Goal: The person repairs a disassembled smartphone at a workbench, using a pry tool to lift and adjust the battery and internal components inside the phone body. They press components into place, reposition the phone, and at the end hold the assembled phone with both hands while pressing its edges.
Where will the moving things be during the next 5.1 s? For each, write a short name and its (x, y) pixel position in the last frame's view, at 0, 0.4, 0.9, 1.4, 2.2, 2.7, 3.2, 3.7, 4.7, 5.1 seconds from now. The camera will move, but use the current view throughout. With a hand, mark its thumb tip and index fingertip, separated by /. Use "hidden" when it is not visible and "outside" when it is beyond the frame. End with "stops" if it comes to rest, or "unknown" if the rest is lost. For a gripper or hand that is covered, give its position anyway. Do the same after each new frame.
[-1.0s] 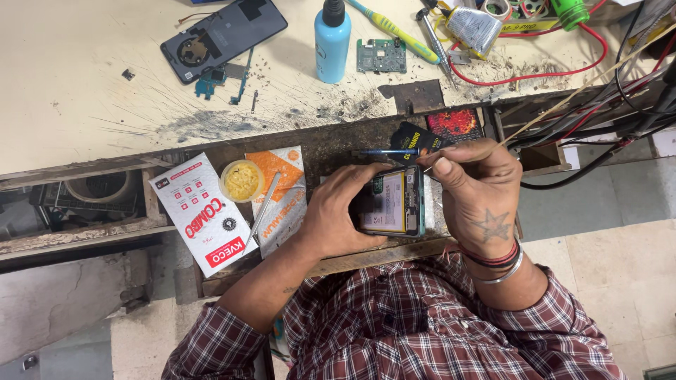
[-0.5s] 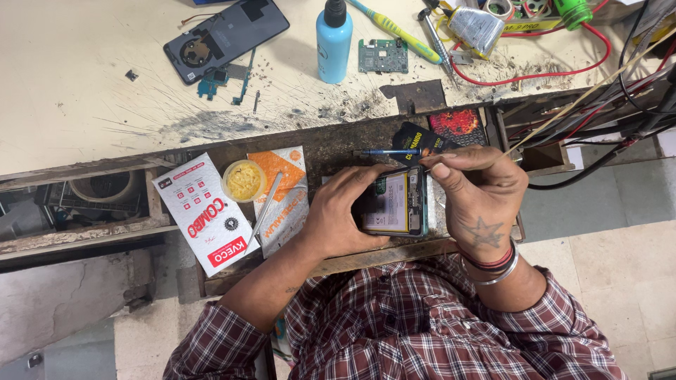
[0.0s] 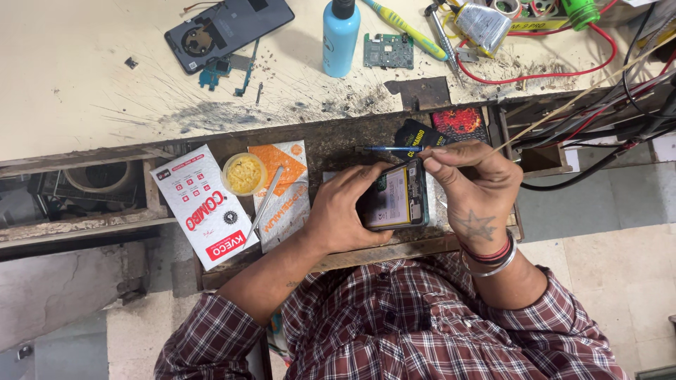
smartphone with open back: (393, 196) (398, 194) (394, 210) (393, 177) (389, 179) (388, 180) (386, 180) (392, 175) (405, 171) (401, 185)
small SIM card tray: hidden hidden hidden hidden hidden hidden (426, 177) (413, 155) (281, 67) (281, 67)
left hand: (388, 231)/(381, 163) (392, 232)/(387, 158) (380, 247)/(396, 223) (383, 213)/(381, 139) (371, 218)/(379, 146) (371, 218)/(378, 146) (369, 219)/(375, 146) (377, 214)/(378, 145) (395, 215)/(391, 143) (394, 227)/(410, 161)
right hand: (429, 160)/(438, 156) (624, 106)/(621, 103) (436, 201)/(430, 180) (439, 175)/(431, 167) (432, 183)/(430, 165) (431, 185)/(430, 157) (432, 183)/(427, 171) (420, 151)/(419, 141) (451, 144)/(458, 124) (434, 189)/(453, 175)

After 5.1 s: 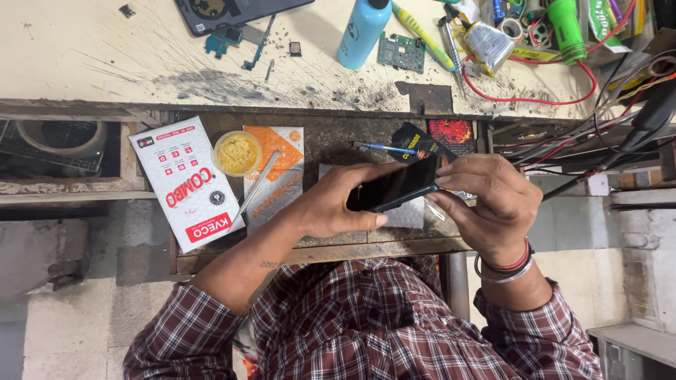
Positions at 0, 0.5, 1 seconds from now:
left hand: (382, 226)/(402, 165) (384, 233)/(404, 173) (388, 235)/(406, 178)

